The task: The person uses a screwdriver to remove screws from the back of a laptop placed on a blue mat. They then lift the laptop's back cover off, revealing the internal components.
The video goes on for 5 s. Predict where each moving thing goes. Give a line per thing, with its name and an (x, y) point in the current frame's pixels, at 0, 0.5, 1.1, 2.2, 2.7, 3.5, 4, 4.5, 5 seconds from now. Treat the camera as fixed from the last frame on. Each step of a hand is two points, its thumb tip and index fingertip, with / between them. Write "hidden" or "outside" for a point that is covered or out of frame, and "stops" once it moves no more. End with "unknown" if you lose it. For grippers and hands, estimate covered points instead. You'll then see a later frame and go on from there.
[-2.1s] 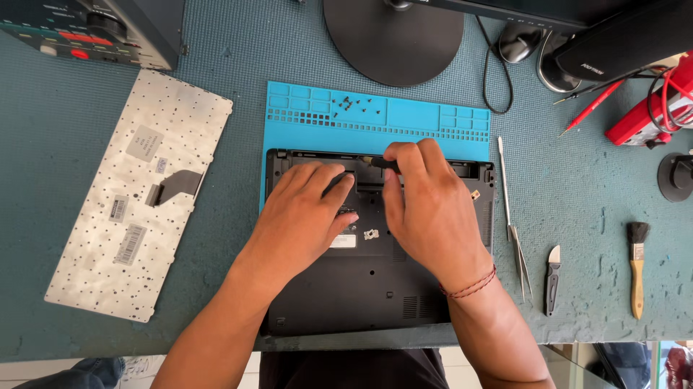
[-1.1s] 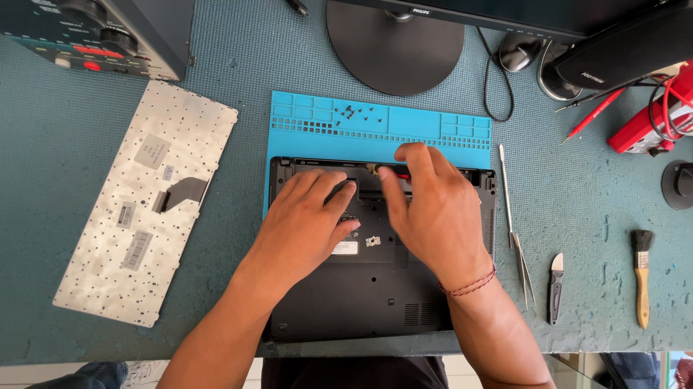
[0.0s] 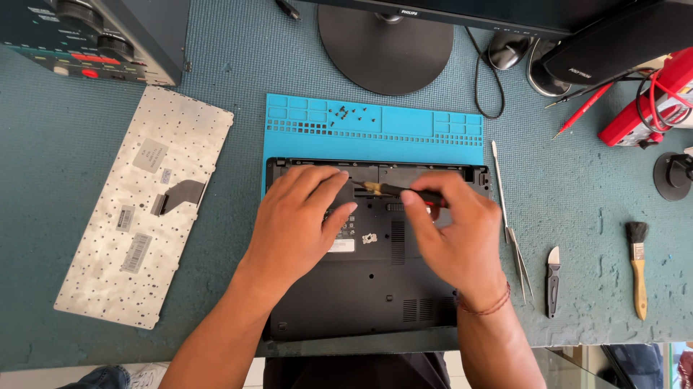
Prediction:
black and red screwdriver with brass-colored collar: (401, 192) (416, 214) (418, 216) (338, 168) (332, 166) (300, 162) (295, 163) (304, 162) (311, 156)
tiny black screw: (353, 182) (362, 207) hidden hidden hidden hidden hidden hidden hidden
left hand: (351, 205)/(346, 177) (360, 209)/(361, 205) (378, 214)/(381, 221) (307, 209)/(286, 160) (309, 212)/(286, 159) (308, 209)/(281, 157) stops
right hand: (409, 192)/(414, 190) (438, 209)/(438, 210) (435, 206)/(431, 215) (327, 163)/(335, 162) (322, 162)/(332, 162) (307, 164)/(311, 162) (306, 159)/(304, 165) (324, 170)/(305, 159) (313, 157)/(321, 150)

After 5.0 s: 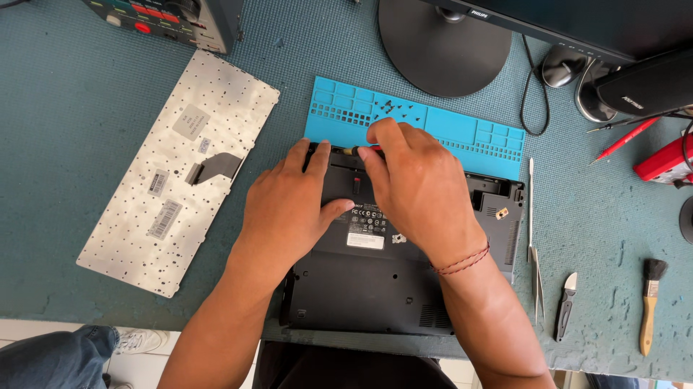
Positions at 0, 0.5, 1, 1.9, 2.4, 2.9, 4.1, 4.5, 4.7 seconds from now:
black and red screwdriver with brass-colored collar: (366, 150) (364, 155) (371, 154) (368, 157) (388, 169) (402, 169) (444, 206) (447, 232) (446, 230)
tiny black screw: hidden hidden hidden hidden hidden hidden (386, 187) (408, 221) (407, 217)
left hand: (348, 202)/(322, 143) (349, 202)/(322, 143) (348, 203)/(322, 142) (349, 202)/(322, 143) (350, 193)/(327, 141) (349, 176)/(341, 153) (376, 201)/(381, 177) (405, 225)/(411, 224) (405, 220)/(411, 219)
right hand: (367, 151)/(378, 145) (384, 163)/(363, 149) (367, 156)/(378, 142) (376, 163)/(369, 153) (398, 169)/(404, 166) (406, 169)/(413, 169) (471, 203)/(462, 208) (476, 224)/(461, 228) (474, 222)/(459, 227)

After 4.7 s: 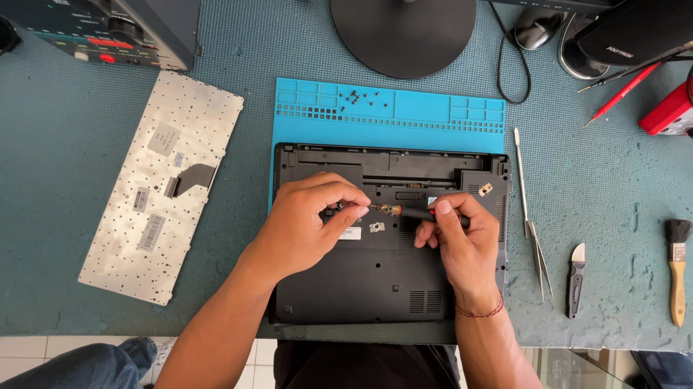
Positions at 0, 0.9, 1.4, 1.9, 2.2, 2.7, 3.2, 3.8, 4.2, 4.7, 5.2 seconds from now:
black and red screwdriver with brass-colored collar: (418, 214) (419, 218) (419, 226) (415, 225) (418, 232) (420, 228) (437, 225) (455, 215) stops
tiny black screw: (370, 205) (395, 210) (400, 225) (397, 222) (392, 232) (389, 219) (378, 195) hidden hidden hidden hidden
left hand: (362, 208)/(367, 206) (386, 205)/(392, 212) (395, 223)/(397, 234) (391, 218)/(395, 231) (391, 232)/(388, 232) (388, 220)/(389, 214) (376, 197)/(375, 188) (339, 122)/(362, 123) (359, 111)/(357, 124) (366, 111)/(357, 126) (374, 111)/(373, 118)
right hand: (444, 202)/(431, 210) (437, 206)/(421, 219) (435, 211)/(425, 223) (434, 213)/(425, 221) (438, 215)/(425, 226) (442, 214)/(427, 225) (465, 214)/(449, 224) (479, 205)/(469, 218) (477, 202)/(467, 217) (475, 203)/(465, 211) (478, 202)/(468, 210)

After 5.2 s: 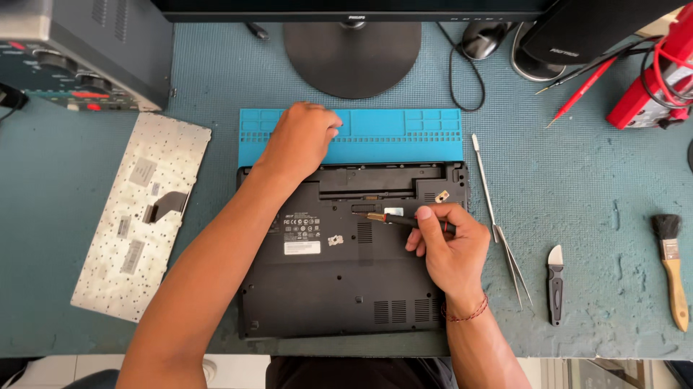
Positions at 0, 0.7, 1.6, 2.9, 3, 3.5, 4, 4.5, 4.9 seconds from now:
black and red screwdriver with brass-colored collar: (404, 220) (403, 224) (388, 258) (528, 197) (517, 198) (497, 183) (536, 176) (484, 188) (468, 189)
left hand: (330, 130)/(329, 136) (316, 166)/(321, 168) (190, 160)/(206, 162) (469, 285)/(458, 234) (469, 286)/(459, 233) (465, 288)/(459, 232) stops
right hand: (424, 208)/(416, 217) (422, 214)/(419, 221) (388, 250)/(400, 249) (535, 193)/(560, 168) (525, 193)/(544, 167) (504, 177)/(518, 155) (550, 167)/(567, 144) (482, 181)/(481, 168) (463, 180)/(462, 173)

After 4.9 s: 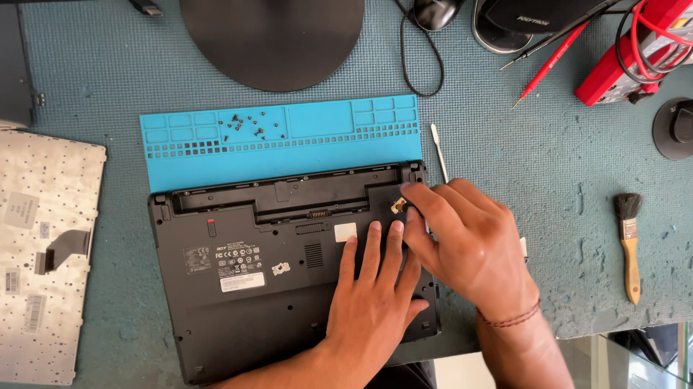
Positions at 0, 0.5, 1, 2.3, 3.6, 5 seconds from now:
black and red screwdriver with brass-colored collar: (418, 214) (408, 214) (409, 206) (446, 204) (447, 193) (431, 195)
left hand: (423, 301)/(415, 244) (425, 301)/(413, 244) (425, 300)/(414, 243) (423, 305)/(416, 244) (419, 279)/(400, 223) (419, 277)/(407, 219)
right hand: (412, 201)/(411, 195) (431, 216)/(419, 235) (423, 213)/(428, 222) (446, 193)/(475, 196) (452, 195)/(450, 185) (437, 189)/(453, 192)

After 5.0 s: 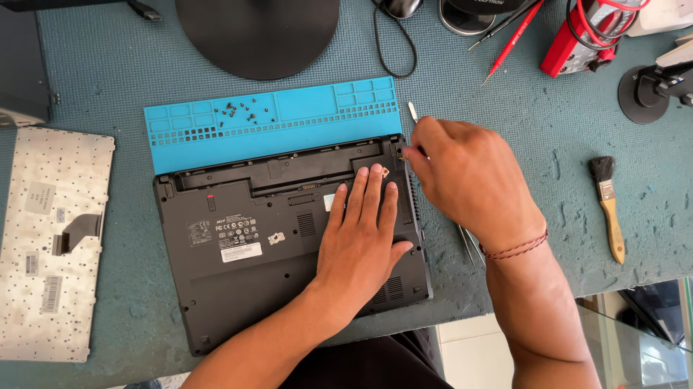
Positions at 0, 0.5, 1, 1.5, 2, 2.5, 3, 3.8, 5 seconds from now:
black and red screwdriver with brass-colored collar: (408, 153) (408, 154) (411, 157) (413, 155) (423, 148) (421, 152) (418, 151) (426, 146) (458, 192)
left hand: (407, 241)/(391, 184) (407, 243)/(390, 190) (406, 246)/(391, 193) (407, 247)/(390, 193) (406, 246)/(391, 192) (406, 247)/(390, 194) (406, 246)/(391, 192) (406, 248)/(390, 193) (397, 220)/(389, 208)
right hand: (413, 149)/(427, 149) (411, 148)/(433, 157) (418, 157)/(417, 145) (420, 167)/(417, 144) (408, 147)/(433, 135) (420, 135)/(438, 145) (423, 159)/(418, 133) (412, 142)/(432, 136) (480, 171)/(486, 171)

